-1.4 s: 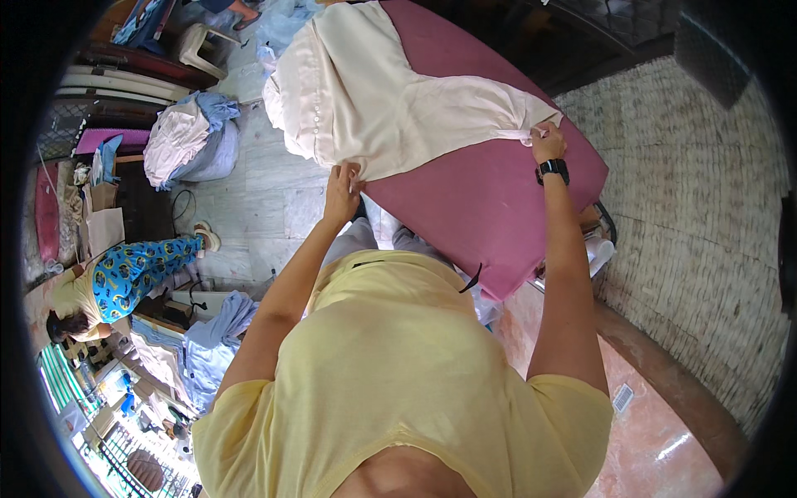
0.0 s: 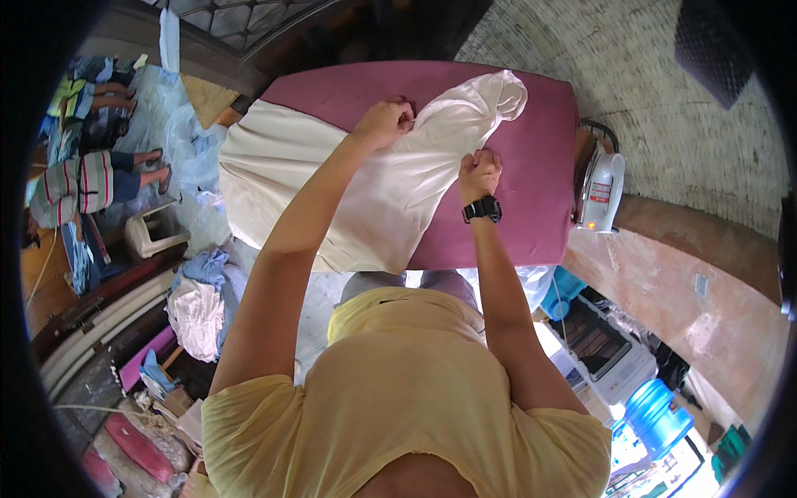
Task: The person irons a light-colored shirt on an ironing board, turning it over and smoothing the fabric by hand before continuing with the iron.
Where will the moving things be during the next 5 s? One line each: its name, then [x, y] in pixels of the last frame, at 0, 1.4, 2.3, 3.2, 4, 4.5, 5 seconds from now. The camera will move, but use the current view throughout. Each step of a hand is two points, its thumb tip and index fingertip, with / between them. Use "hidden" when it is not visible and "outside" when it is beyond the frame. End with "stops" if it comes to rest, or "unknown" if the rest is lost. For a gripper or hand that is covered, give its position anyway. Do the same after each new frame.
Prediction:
pale pink shirt: [367, 181] [381, 181] [368, 168] [361, 172] [330, 181] [340, 186] [350, 175]
small dark thread snips: hidden hidden hidden hidden hidden [272, 118] [384, 77]
left hand: [406, 121]/[407, 116] [405, 100]/[422, 91] [470, 138]/[476, 124] [475, 128]/[478, 125] [482, 157]/[478, 147] [485, 148]/[483, 145] [478, 131]/[475, 132]
right hand: [467, 156]/[473, 156] [478, 141]/[488, 143] [504, 134]/[501, 134] [478, 134]/[488, 125] [283, 112]/[287, 104] [285, 119]/[284, 113] [386, 107]/[388, 89]

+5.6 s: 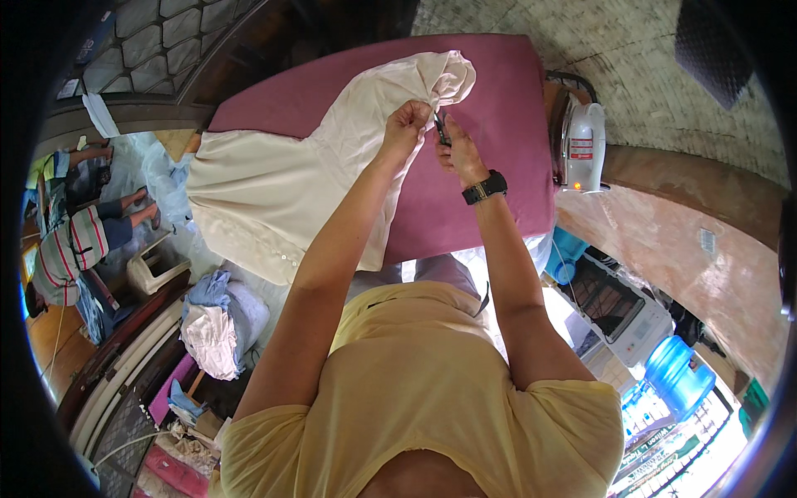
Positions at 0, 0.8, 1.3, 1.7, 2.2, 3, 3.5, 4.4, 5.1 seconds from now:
pale pink shirt: [326, 174] [321, 182] [319, 177] [318, 176] [322, 181] [322, 181] [351, 182] [320, 174] [331, 177]
white electric iron: [583, 147] [583, 147] [583, 147] [583, 147] [583, 147] [583, 147] [583, 147] [583, 144] [381, 164]
small dark thread snips: [442, 129] [442, 128] [432, 126] [427, 124] [456, 117] [240, 109] stops
left hand: [428, 110]/[430, 115] [429, 110]/[433, 115] [418, 109]/[426, 109] [418, 109]/[427, 109] [432, 139]/[432, 136] [294, 176]/[291, 163] [359, 120]/[354, 109] [419, 158]/[427, 132] [359, 74]/[364, 65]
right hand: [449, 114]/[438, 139] [443, 109]/[438, 132] [439, 114]/[425, 139] [433, 117]/[420, 138] [455, 103]/[440, 119] [316, 74]/[330, 47] [443, 103]/[475, 96] [586, 122]/[598, 132] [360, 160]/[389, 158]

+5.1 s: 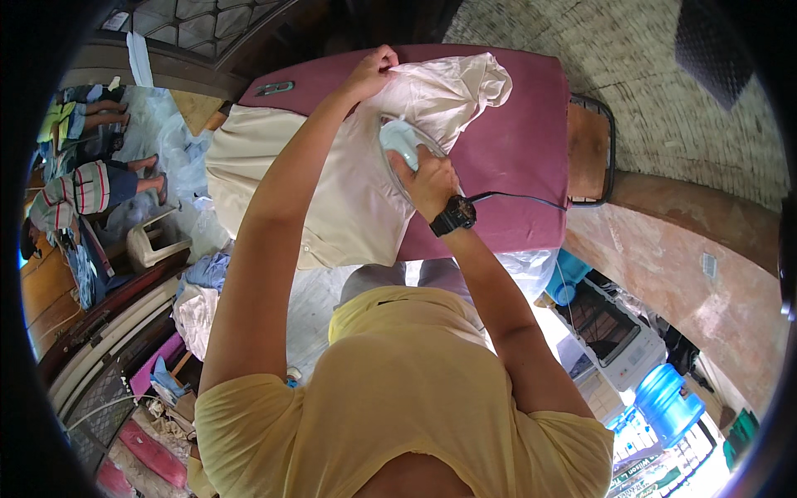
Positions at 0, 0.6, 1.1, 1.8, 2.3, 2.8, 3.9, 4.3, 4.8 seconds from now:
pale pink shirt: [355, 168] [359, 165] [355, 166] [357, 164] [344, 176] [342, 179] [341, 182] [346, 176] [345, 173]
white electric iron: [411, 159] [420, 135] [418, 110] [412, 139] [393, 102] [384, 102] [365, 123] [430, 217] [390, 185]
left hand: [396, 73]/[401, 64] [410, 68]/[404, 52] [379, 55]/[380, 50] [381, 65]/[392, 55] [346, 126]/[335, 123] [343, 126]/[339, 120] [321, 107]/[322, 102] [347, 131]/[338, 126] [341, 173]/[331, 166]
right hand: [391, 153]/[418, 156] [408, 105]/[425, 116] [405, 75]/[425, 85] [392, 118]/[415, 123] [368, 81]/[394, 81] [359, 81]/[387, 83] [338, 102]/[366, 107] [421, 230]/[438, 216] [368, 186]/[397, 179]

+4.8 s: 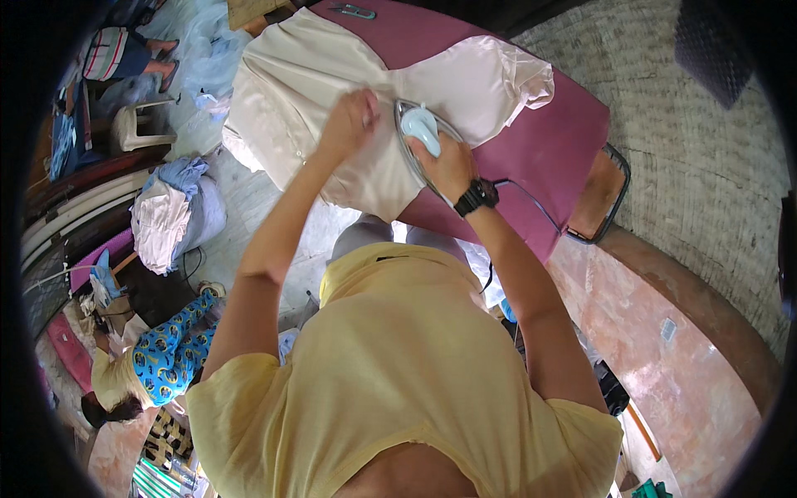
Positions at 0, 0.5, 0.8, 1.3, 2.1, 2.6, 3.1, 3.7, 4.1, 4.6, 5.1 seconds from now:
pale pink shirt: [384, 118] [367, 117] [377, 108] [374, 116] [388, 114] [398, 114] [380, 114] stops
white electric iron: [430, 147] [421, 154] [439, 169] [424, 132] [472, 85] [475, 91] [473, 78] [436, 129] [481, 141] [477, 62] [444, 72]
left hand: [379, 117]/[375, 106] [396, 222]/[409, 198] [359, 119]/[360, 110] [383, 63]/[391, 61] [438, 35]/[446, 31] [500, 43]/[512, 37] [424, 48]/[418, 50] [421, 35]/[411, 43] [423, 25]/[408, 27] [421, 19]/[410, 26] [423, 12]/[417, 28]
right hand: [407, 139]/[432, 145] [403, 155]/[430, 146] [425, 178]/[446, 174] [407, 110]/[424, 121] [478, 61]/[481, 80] [482, 72]/[478, 87] [472, 53]/[466, 74] [416, 113]/[426, 125] [472, 124]/[477, 141] [470, 28]/[471, 58] [431, 44]/[442, 69]

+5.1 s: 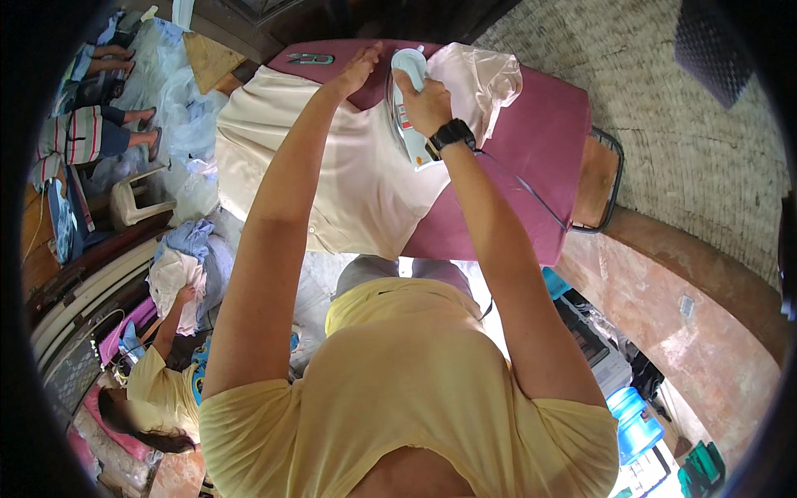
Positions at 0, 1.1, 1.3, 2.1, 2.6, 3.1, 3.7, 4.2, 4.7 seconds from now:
pale pink shirt: [361, 162] [361, 162] [361, 162] [356, 158] [298, 166] [324, 238] [285, 417] [279, 398] [333, 485]
white electric iron: [413, 106] [449, 109] [471, 220] [598, 194] [601, 211] [601, 211] [601, 211] hidden hidden
left hand: [379, 43]/[378, 60] [375, 44]/[377, 65] [376, 86]/[366, 85] [349, 116]/[337, 107] [293, 95]/[284, 89] unknown
right hand: [394, 78]/[412, 99] [436, 70]/[448, 85] [471, 214]/[476, 213] [610, 166]/[616, 177] [352, 246]/[357, 231] [502, 144]/[484, 93] [307, 284]/[297, 296] outside outside

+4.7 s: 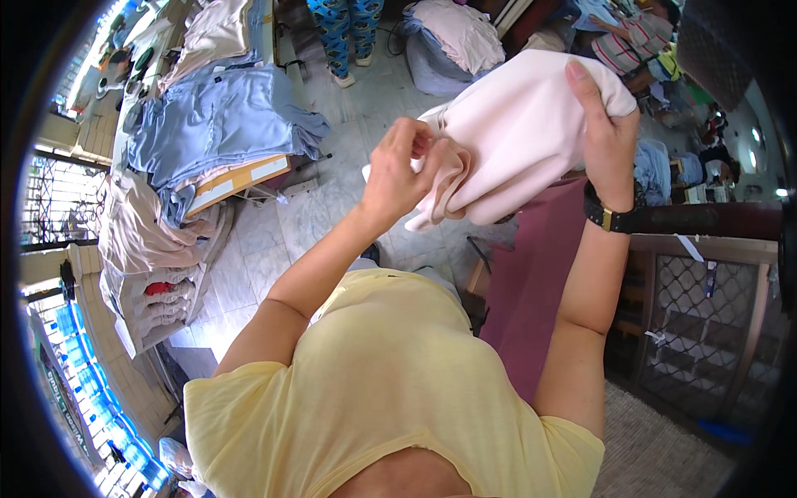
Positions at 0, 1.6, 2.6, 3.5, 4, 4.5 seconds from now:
pale pink shirt: [511, 137] [333, 141] [107, 317] [69, 238] [72, 211] [87, 200]
left hand: [435, 145]/[425, 139] [283, 219]/[293, 209] [87, 393]/[75, 381] unknown
right hand: [575, 69]/[559, 69] [264, 65]/[257, 66] [138, 171]/[139, 153] [78, 138]/[78, 126] [69, 158]/[70, 147] [85, 183]/[86, 183]

